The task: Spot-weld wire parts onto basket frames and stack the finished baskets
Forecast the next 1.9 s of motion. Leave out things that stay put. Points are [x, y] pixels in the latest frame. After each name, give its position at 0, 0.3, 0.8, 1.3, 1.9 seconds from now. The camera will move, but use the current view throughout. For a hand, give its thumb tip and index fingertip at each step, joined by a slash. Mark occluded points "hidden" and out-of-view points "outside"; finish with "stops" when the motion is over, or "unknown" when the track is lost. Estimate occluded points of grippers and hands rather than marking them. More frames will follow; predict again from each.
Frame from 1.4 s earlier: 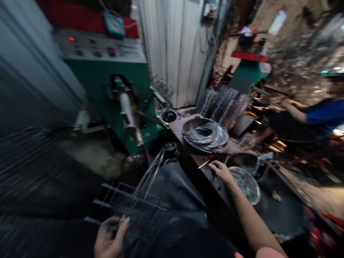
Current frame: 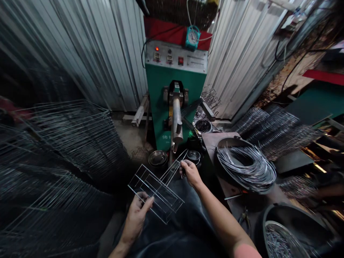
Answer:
wire basket frame with arched handles: [156, 193] [156, 188] [156, 185] stops
left hand: [153, 197]/[148, 197] [154, 191]/[148, 191] [153, 188]/[149, 188] [154, 183]/[149, 184] [155, 187]/[149, 187]
right hand: [181, 161]/[181, 167] [180, 158]/[181, 163] [179, 154]/[181, 159] [178, 152]/[179, 157] [181, 185]/[179, 191]

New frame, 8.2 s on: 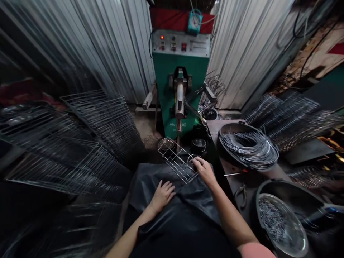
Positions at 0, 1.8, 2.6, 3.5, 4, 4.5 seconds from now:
rectangular wire basket frame: [178, 161] hidden [167, 163] [168, 166] [167, 170] [171, 156]
curved wire handle: hidden [272, 131] [192, 139] [180, 152] [173, 149] [187, 137]
curved wire handle: hidden hidden [191, 141] [177, 167] [174, 173] [179, 159]
right hand: [194, 160]/[191, 164] [278, 137]/[274, 136] [208, 143]/[206, 144] [189, 153]/[186, 154] [180, 148]/[180, 150] [174, 143]/[178, 145]

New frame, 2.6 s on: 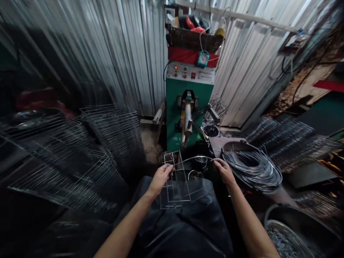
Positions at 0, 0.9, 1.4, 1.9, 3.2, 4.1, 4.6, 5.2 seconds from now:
rectangular wire basket frame: [175, 181] [175, 184] [173, 188] [178, 173] [178, 158] [179, 156] [178, 156] [178, 158]
curved wire handle: [198, 156] [186, 169] [179, 166] [196, 155] [190, 149] [192, 147] stops
curved wire handle: [196, 158] [184, 185] [180, 191] [186, 176] [184, 161] [187, 159] [185, 158] [193, 158]
left hand: [174, 165]/[176, 171] [173, 177]/[175, 175] [167, 184]/[161, 174] [173, 169]/[170, 161] [175, 151]/[174, 146] [176, 148]/[176, 143] stops
right hand: [213, 161]/[211, 162] [194, 170]/[191, 170] [187, 165]/[186, 166] [185, 161]/[187, 162] [197, 149]/[195, 149] [198, 146]/[196, 148] [197, 147]/[196, 147] [198, 151]/[197, 151]

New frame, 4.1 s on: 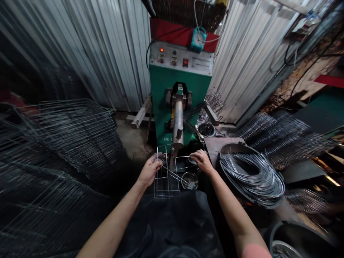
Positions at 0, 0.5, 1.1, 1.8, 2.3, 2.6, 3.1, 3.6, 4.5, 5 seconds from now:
rectangular wire basket frame: [167, 172] [165, 172] [164, 176] [167, 174] [168, 170] [168, 169] [167, 166] [166, 167] [138, 210] [150, 240]
curved wire handle: [183, 157] [183, 156] [186, 158] [186, 155] [185, 156] [184, 154] [184, 150] [185, 149] [182, 156] [198, 157]
curved wire handle: [176, 176] [174, 175] [185, 172] [184, 172] [182, 173] [182, 171] [182, 167] [183, 167] [180, 168] [195, 165]
left hand: [162, 162]/[163, 154] [163, 161]/[163, 154] [163, 164]/[160, 154] [165, 163]/[162, 154] [165, 162]/[161, 152] [165, 160]/[161, 150] [164, 157]/[161, 148] [164, 155]/[161, 147] [125, 190]/[129, 175] [138, 213]/[146, 207]
right hand: [191, 156]/[188, 157] [190, 157]/[189, 156] [192, 163]/[190, 163] [192, 162]/[191, 162] [189, 162]/[189, 163] [189, 160]/[189, 161] [189, 157]/[188, 158] [188, 155]/[188, 157] [204, 180]/[205, 163] [197, 257]/[191, 249]

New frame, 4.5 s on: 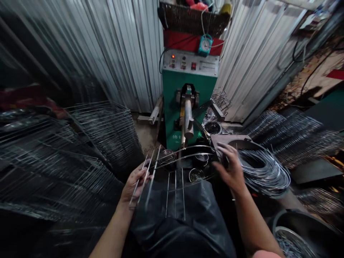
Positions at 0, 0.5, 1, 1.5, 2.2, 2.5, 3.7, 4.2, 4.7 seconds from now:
rectangular wire basket frame: [159, 186] [168, 212] [177, 182] [175, 189] [175, 172] [175, 165] [178, 160] [177, 161] [179, 159]
curved wire handle: [192, 146] [206, 148] [201, 163] [195, 178] [192, 170] [190, 164] [194, 161] [192, 162] [193, 154]
curved wire handle: [191, 156] [203, 154] [199, 170] [194, 175] [191, 167] [190, 156] [190, 149] [189, 148] [193, 147]
left hand: [148, 170]/[150, 160] [156, 192]/[162, 188] [167, 189]/[164, 181] [176, 184]/[167, 170] [174, 166]/[167, 153] [174, 160]/[168, 148] [178, 152]/[174, 144] unknown
right hand: [212, 162]/[212, 148] [206, 226]/[201, 221] [198, 191]/[194, 194] [205, 170]/[205, 169] [199, 168]/[197, 168] [195, 157]/[194, 158] [192, 148]/[190, 149] [192, 148]/[190, 150] [195, 151]/[199, 155]

